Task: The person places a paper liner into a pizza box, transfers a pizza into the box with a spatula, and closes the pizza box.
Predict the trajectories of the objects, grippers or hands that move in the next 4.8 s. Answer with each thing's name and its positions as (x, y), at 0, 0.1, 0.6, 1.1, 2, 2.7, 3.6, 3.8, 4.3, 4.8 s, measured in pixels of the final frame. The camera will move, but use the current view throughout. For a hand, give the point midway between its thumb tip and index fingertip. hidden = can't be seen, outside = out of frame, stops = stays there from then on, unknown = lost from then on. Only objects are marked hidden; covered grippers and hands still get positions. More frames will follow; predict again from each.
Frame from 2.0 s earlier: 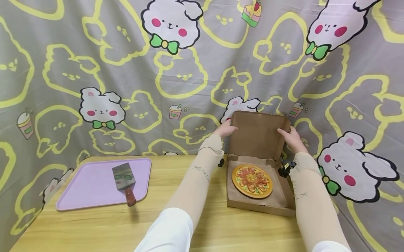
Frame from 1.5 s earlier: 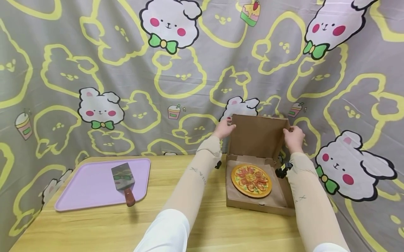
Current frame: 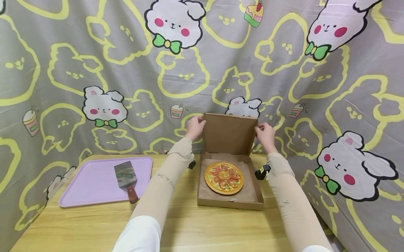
cardboard pizza box: (230, 160) (227, 160) (217, 160) (217, 160) (216, 163) (217, 170) (216, 176) (215, 176) (214, 174) (213, 173)
round toy pizza: (224, 178) (222, 178) (212, 178) stops
left hand: (205, 120) (202, 120) (191, 120) (191, 117) (188, 128) (187, 142) (185, 158) (185, 158) (182, 160) (180, 163)
right hand: (258, 127) (256, 127) (247, 126) (247, 123) (249, 133) (249, 147) (245, 161) (244, 161) (243, 162) (247, 166)

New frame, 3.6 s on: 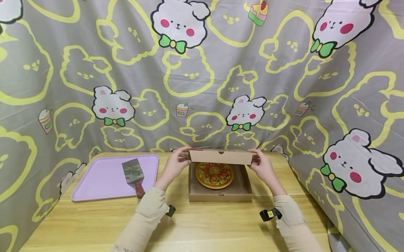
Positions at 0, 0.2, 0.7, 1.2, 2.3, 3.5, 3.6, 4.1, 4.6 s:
left hand: (190, 155) (190, 156) (188, 157) (186, 160) (188, 175) (186, 176) (186, 180) (187, 189) (188, 188)
right hand: (250, 159) (248, 159) (248, 160) (252, 164) (248, 176) (253, 176) (253, 178) (251, 189) (250, 189)

